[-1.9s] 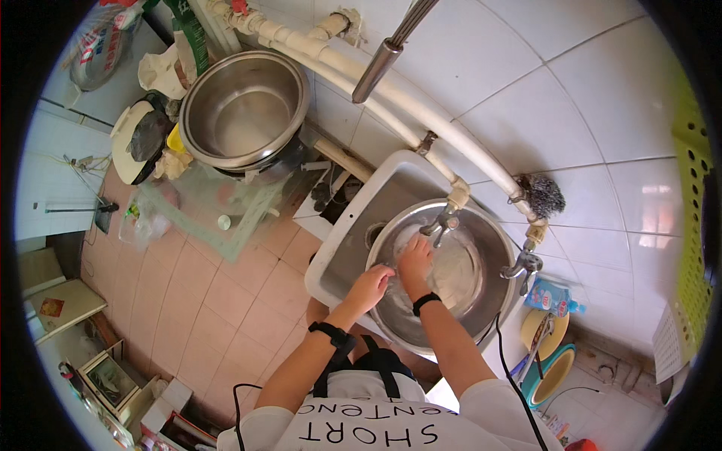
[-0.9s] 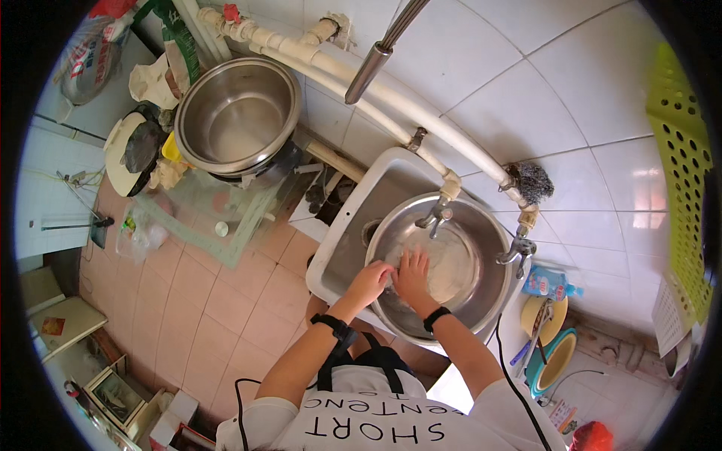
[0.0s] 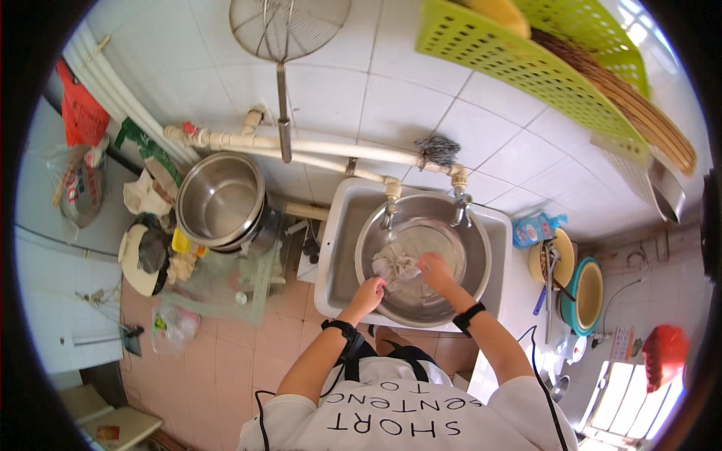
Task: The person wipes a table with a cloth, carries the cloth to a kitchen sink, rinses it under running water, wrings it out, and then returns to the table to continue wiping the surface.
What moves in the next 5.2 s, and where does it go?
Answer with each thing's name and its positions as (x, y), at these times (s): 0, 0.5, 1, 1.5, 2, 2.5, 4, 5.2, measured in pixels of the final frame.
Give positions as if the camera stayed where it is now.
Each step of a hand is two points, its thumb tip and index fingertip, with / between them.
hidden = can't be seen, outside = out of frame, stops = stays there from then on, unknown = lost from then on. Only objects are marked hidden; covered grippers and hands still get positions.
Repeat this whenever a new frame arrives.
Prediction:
white cloth: (397, 264) (434, 256) (470, 245) (428, 265) (450, 265) (419, 247) (431, 273) (418, 276)
left hand: (382, 289)/(385, 284) (418, 282)/(407, 242) (446, 263)/(441, 245) (422, 257)/(424, 240) (450, 255)/(461, 235) (391, 254)/(391, 240) (423, 287)/(420, 257) (413, 276)/(417, 265)
right hand: (419, 264)/(421, 261) (476, 242)/(476, 241) (542, 248)/(536, 239) (435, 283)/(444, 266) (398, 265)/(413, 238) (439, 257)/(443, 233) (447, 286)/(438, 265) (416, 287)/(411, 269)

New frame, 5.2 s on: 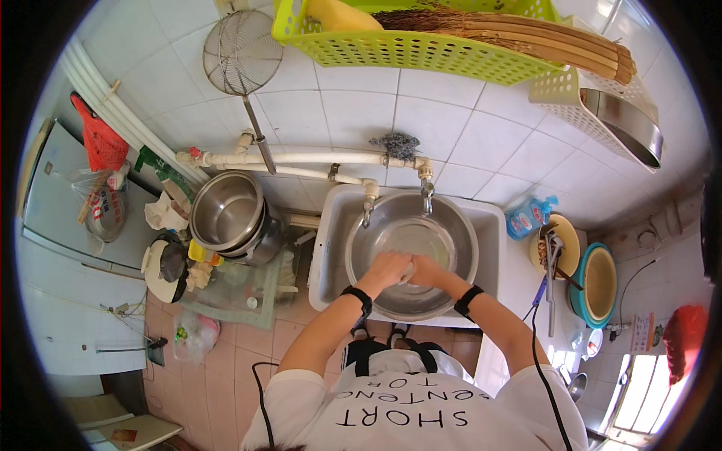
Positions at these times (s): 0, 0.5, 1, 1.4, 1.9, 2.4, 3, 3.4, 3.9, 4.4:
white cloth: (407, 272) (404, 284) (411, 277) (404, 271) (412, 270) (411, 278) (418, 267) (418, 269) (429, 289) (415, 258)
left hand: (402, 271)/(405, 261) (415, 278)/(417, 269) (421, 281)/(417, 263) (402, 274)/(400, 261) (404, 273)/(406, 264) (421, 288)/(407, 261) (425, 278)/(420, 261) (410, 268)/(410, 260) (413, 272)/(418, 266) (415, 268)/(414, 244)
right hand: (405, 282)/(401, 265) (418, 265)/(408, 259) (419, 262)/(410, 259) (408, 273)/(403, 259) (405, 285)/(403, 267) (429, 276)/(417, 264) (428, 261)/(417, 258) (420, 277)/(414, 262) (419, 289)/(415, 286) (419, 263)/(415, 248)

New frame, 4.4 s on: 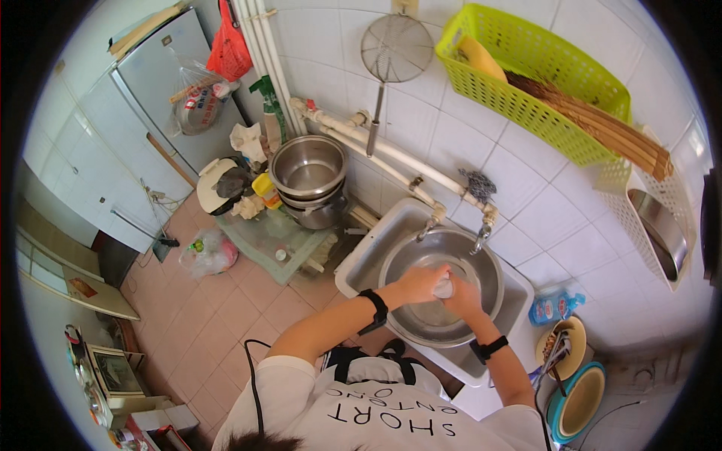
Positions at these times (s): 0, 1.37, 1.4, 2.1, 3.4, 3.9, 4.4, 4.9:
white cloth: (443, 288) (436, 317) (435, 316) (281, 313) (106, 311) (82, 276) (72, 259) (69, 240)
left hand: (439, 295)/(448, 275) (432, 293)/(442, 285) (431, 292)/(441, 284) (283, 334)/(279, 299) (93, 307)/(98, 310) (71, 271)/(74, 272) (63, 257)/(65, 257) (63, 242)/(66, 245)
right hand: (444, 294)/(447, 280) (427, 309)/(431, 308) (426, 308)/(429, 307) (290, 332)/(285, 306) (116, 306)/(110, 305) (92, 283)/(91, 278) (80, 259)/(81, 259) (71, 228)/(71, 230)

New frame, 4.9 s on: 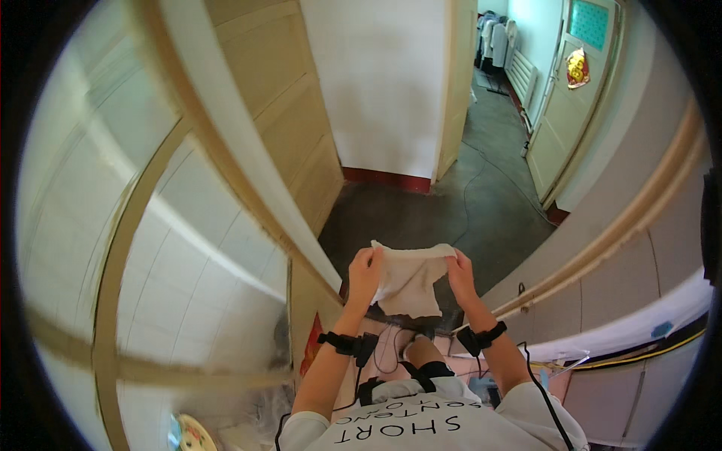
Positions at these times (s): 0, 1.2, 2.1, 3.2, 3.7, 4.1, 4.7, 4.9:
white cloth: (410, 277) (506, 152) (615, 214) (664, 232) (668, 206) (663, 198) (648, 168) (646, 161)
left hand: (379, 247)/(377, 256) (518, 130)/(524, 126) (595, 218)/(592, 222) (653, 219)/(653, 222) (661, 208)/(659, 212) (654, 185)/(653, 187) (642, 153)/(642, 154) (639, 145)/(639, 147)
right hand: (446, 254)/(438, 253) (520, 165)/(515, 169) (638, 197)/(634, 196) (673, 232)/(670, 233) (677, 204)/(674, 205) (670, 201)/(668, 200) (655, 179)/(653, 180) (652, 171)/(651, 171)

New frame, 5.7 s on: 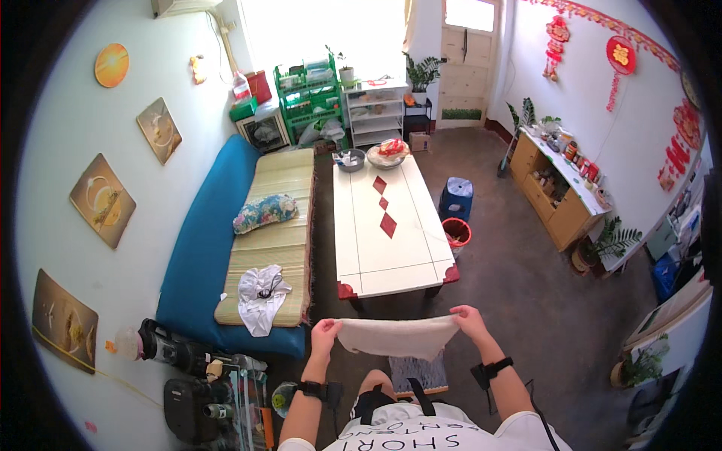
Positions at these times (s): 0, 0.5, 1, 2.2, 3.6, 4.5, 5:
white cloth: (397, 336) (387, 240) (388, 269) (386, 280) (359, 186) (355, 223) (361, 263)
left hand: (340, 322)/(337, 322) (340, 242)/(337, 242) (353, 288)/(350, 290) (382, 291)/(379, 278) unknown
right hand: (453, 318)/(451, 311) (436, 238)/(436, 233) (429, 269)/(429, 269) (396, 285)/(386, 277) (366, 187)/(362, 181) (360, 223)/(355, 216) (366, 263)/(359, 255)

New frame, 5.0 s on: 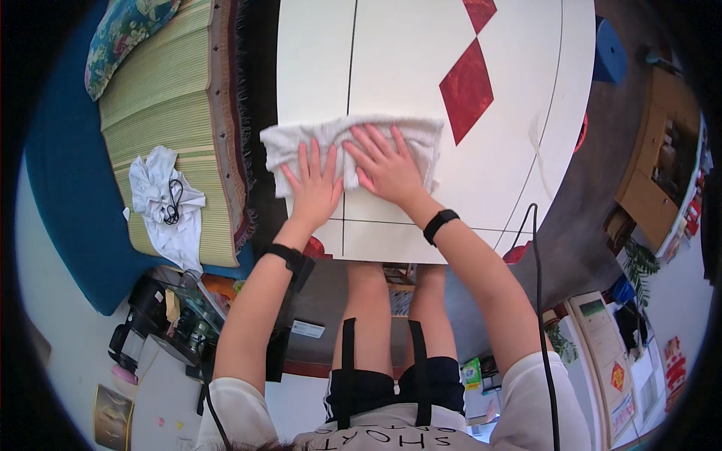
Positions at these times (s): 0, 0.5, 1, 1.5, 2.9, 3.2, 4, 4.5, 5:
white cloth: (352, 152) (340, 212) (407, 206) (480, 219) (504, 103) (508, 56) (523, 4) outside (537, 57)
left hand: (341, 179)/(333, 146) (332, 235)/(324, 207) (386, 235)/(399, 206) (458, 241)/(475, 219) (477, 102)/(495, 82) (488, 62)/(497, 37) (512, 13)/outside outside (527, 66)/(537, 45)
right hand: (362, 166)/(350, 141) (352, 227)/(341, 205) (423, 226)/(414, 206) (495, 236)/(497, 221) (521, 119)/(520, 97) (526, 70)/(523, 48) (534, 9)/outside outside (547, 67)/(553, 46)

